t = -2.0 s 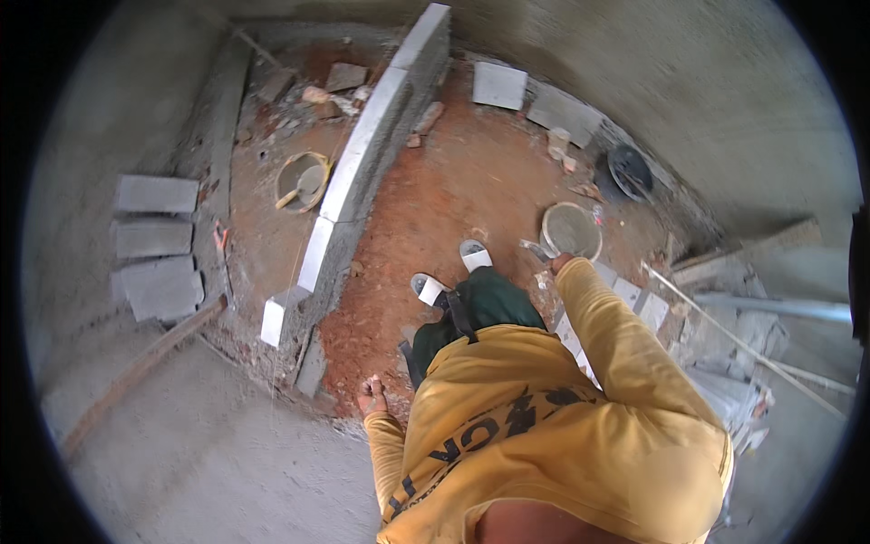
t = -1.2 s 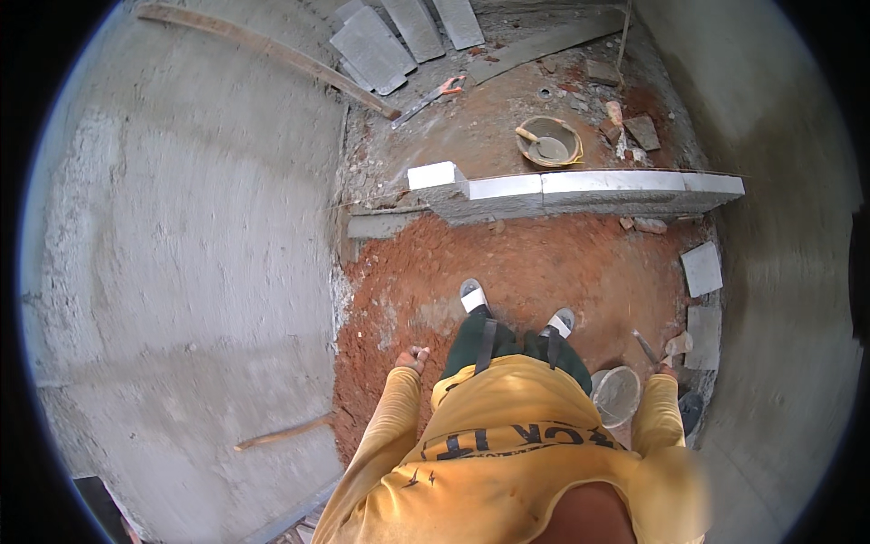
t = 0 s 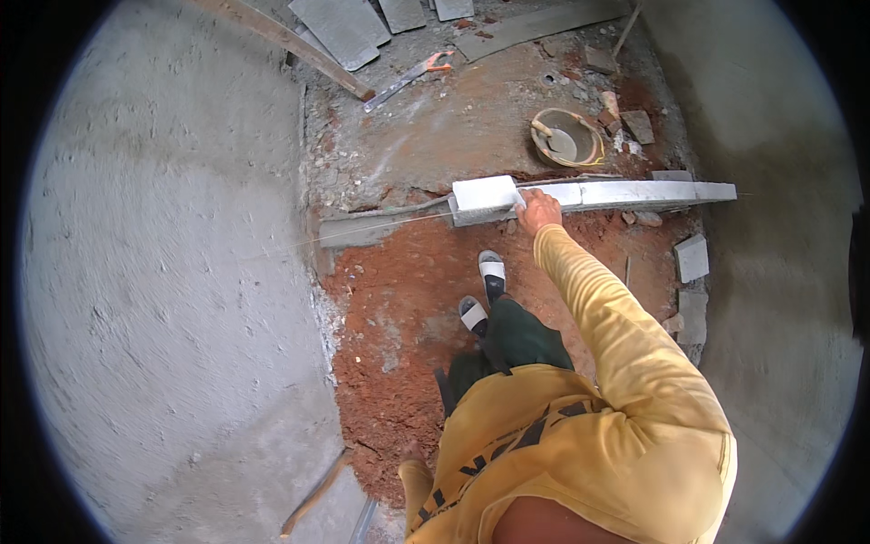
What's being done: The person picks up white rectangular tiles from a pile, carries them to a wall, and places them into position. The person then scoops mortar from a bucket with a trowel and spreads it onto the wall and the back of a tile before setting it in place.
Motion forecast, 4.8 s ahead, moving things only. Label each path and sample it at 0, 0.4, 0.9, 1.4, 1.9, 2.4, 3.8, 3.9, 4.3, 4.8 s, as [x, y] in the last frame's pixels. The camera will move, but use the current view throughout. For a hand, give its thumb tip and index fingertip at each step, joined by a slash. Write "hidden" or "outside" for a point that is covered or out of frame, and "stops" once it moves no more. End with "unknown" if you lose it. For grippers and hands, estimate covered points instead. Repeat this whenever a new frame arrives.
short cut white block: [485, 197] [485, 197] [482, 201] [477, 173] [647, 153] [570, 372] [534, 358] stops
left hand: [415, 439]/[418, 448] [420, 435]/[426, 442] [419, 418]/[425, 428] [418, 414]/[423, 422] [384, 334]/[385, 341] [307, 311]/[305, 316] [285, 206]/[270, 204] [310, 144]/[296, 150] [385, 47]/[377, 51] [297, 122]/[308, 117]
right hand: [519, 207]/[524, 190] [532, 199]/[528, 181] [518, 211]/[502, 180] [504, 186]/[493, 154] [660, 194]/[698, 169] [573, 379]/[595, 384] [520, 398]/[517, 405] [523, 401]/[518, 407] [479, 413]/[479, 420] [528, 372]/[525, 397]

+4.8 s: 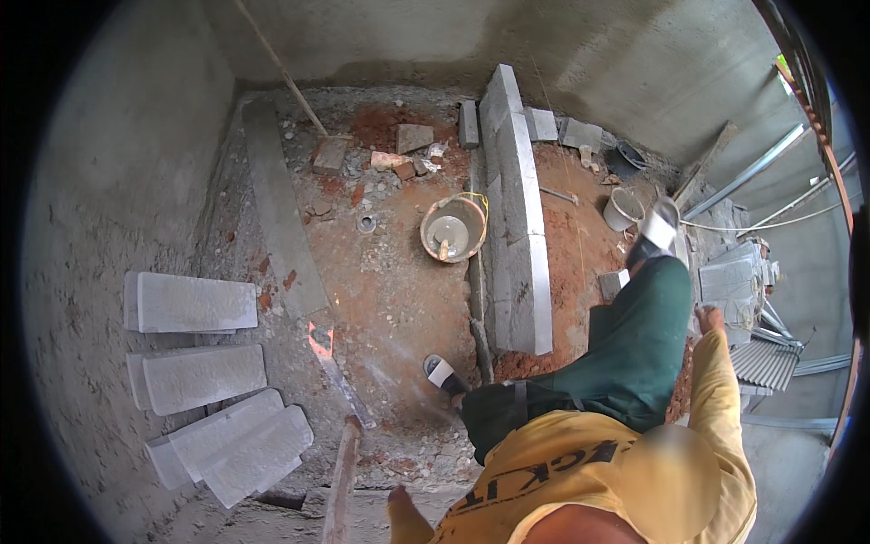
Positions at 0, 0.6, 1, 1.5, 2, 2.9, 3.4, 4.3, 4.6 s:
long white block: [197, 303] [197, 303] [197, 303] [197, 303] [199, 313] [266, 314] [265, 313] [540, 318] [650, 368]
left hand: [412, 499]/[401, 487] [405, 478]/[411, 478] [415, 472]/[411, 477] [235, 414]/[245, 419] [148, 330]/[156, 348] [239, 350]/[236, 348] [230, 349]/[250, 363] [523, 270]/[535, 291] [640, 302]/[630, 329]
right hand: [696, 309]/[702, 310] [588, 262]/[593, 260] [437, 246]/[447, 240] [453, 240]/[462, 242] [343, 326]/[355, 321] [230, 302]/[261, 286] [220, 318]/[245, 286] [551, 450]/[646, 430] [704, 373]/[745, 393]

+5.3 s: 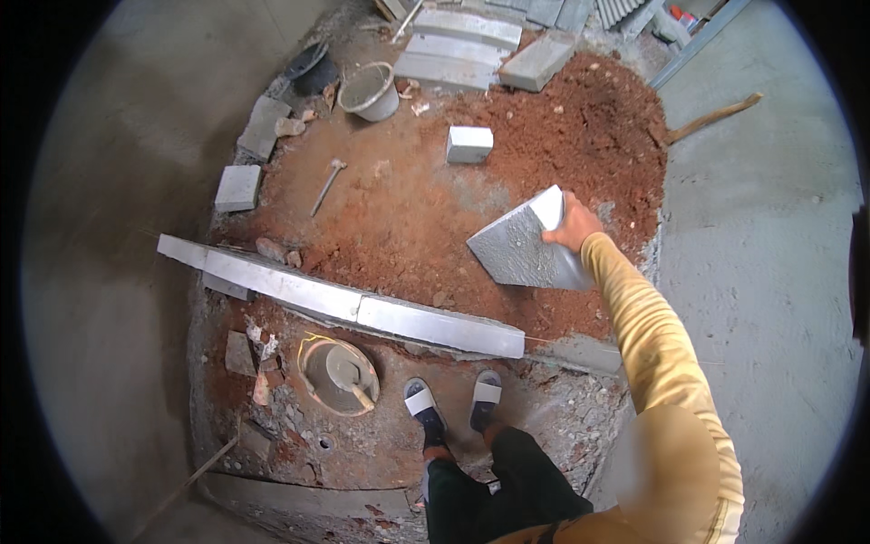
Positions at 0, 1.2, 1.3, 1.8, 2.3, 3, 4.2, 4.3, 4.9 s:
long white block: [530, 245] [545, 289] stops
long white block: outside outside outside outside outside outside [453, 537] [452, 535] [460, 539]
left hand: [347, 522]/[338, 521] [419, 531]/[419, 524] [422, 533]/[423, 527] [548, 507]/[557, 501] [552, 519]/[559, 510] outside outside outside unknown
right hand: [545, 236]/[567, 195] [585, 451]/[584, 446] [576, 441]/[577, 439] [372, 359]/[379, 350] [383, 498]/[377, 485] outside outside outside outside

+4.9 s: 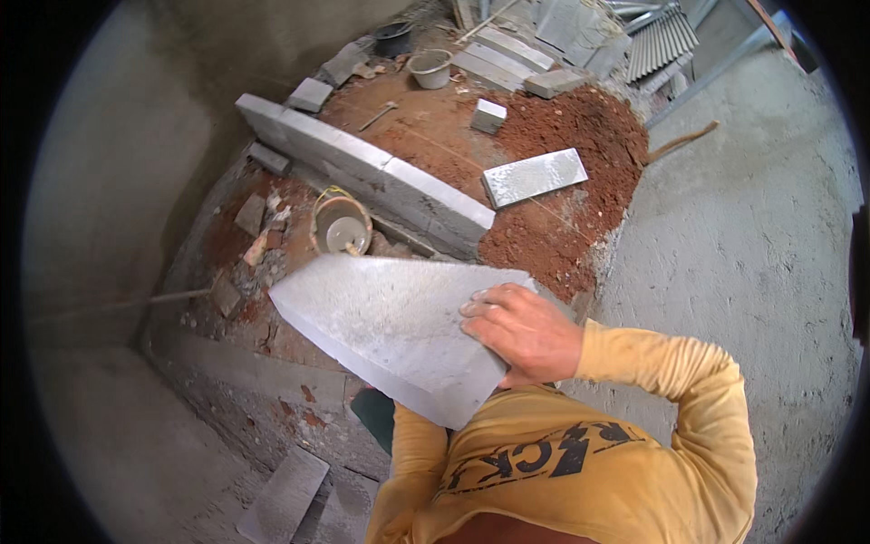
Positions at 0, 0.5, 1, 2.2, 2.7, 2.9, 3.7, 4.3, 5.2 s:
long white block: [401, 330] [572, 168] [528, 139] [512, 170] stops
long white block: [441, 517] [441, 517] [441, 517] [441, 517] [441, 517] [441, 517] [446, 517] [460, 527] [450, 486]
right hand: [511, 377]/[472, 323] [641, 192]/[654, 110] [556, 110]/[570, 88] [553, 164]/[562, 164] [480, 246]/[473, 238] [443, 244]/[440, 234] [361, 481]/[352, 471] outside [442, 517]/[437, 522]

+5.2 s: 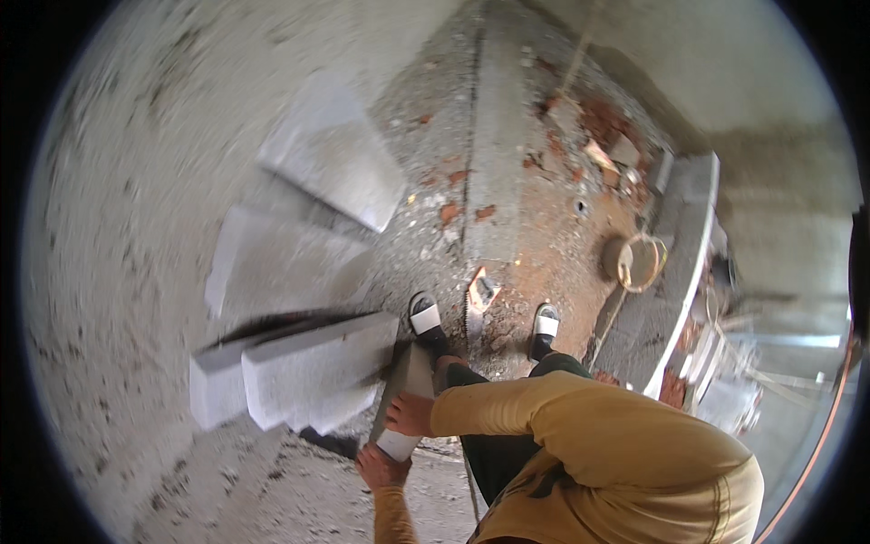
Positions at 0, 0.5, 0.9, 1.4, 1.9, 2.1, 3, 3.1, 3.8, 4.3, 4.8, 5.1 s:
long white block: [402, 401] [436, 373] [668, 339] [796, 370] [712, 404] [677, 404] [640, 392] stops
left hand: [404, 456]/[371, 441] [437, 440]/[427, 399] [714, 393]/[747, 345] [814, 397]/[826, 383] [752, 401]/[759, 405] [719, 403]/[724, 408] [587, 266]/[578, 251] [552, 291]/[540, 275] [575, 339]/[557, 329] [515, 435]/[502, 438] [409, 448]/[396, 455] [285, 417]/[258, 430]
right hand: [405, 426]/[392, 420] [495, 409]/[482, 383] [713, 407]/[744, 371] [808, 436]/[810, 422] [740, 434]/[750, 428] [707, 434]/[715, 431] [661, 428]/[664, 429] [659, 438]/[662, 440] [612, 430]/[606, 430] [689, 317]/[687, 315] [635, 333]/[628, 319] [495, 373]/[485, 348]

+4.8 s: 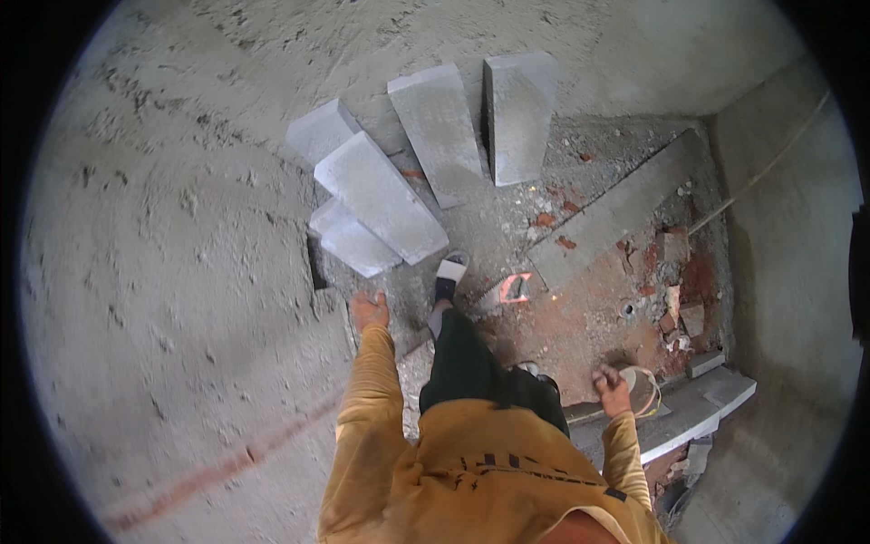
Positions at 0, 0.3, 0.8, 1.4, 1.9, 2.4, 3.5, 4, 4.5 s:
long white block: [381, 197] [380, 203] [380, 217] [421, 273] [437, 257] [466, 292] outside [608, 513] [576, 497]
left hand: [382, 290]/[366, 290] [346, 189]/[320, 179] [365, 204]/[334, 180] [383, 275]/[373, 232] [426, 248]/[425, 221] [457, 308]/[489, 276] unknown
right hand: [596, 375]/[599, 367] [497, 275]/[505, 263] [372, 181]/[361, 145] [432, 232]/[422, 213] [458, 236]/[452, 211] [498, 344]/[522, 314] unknown

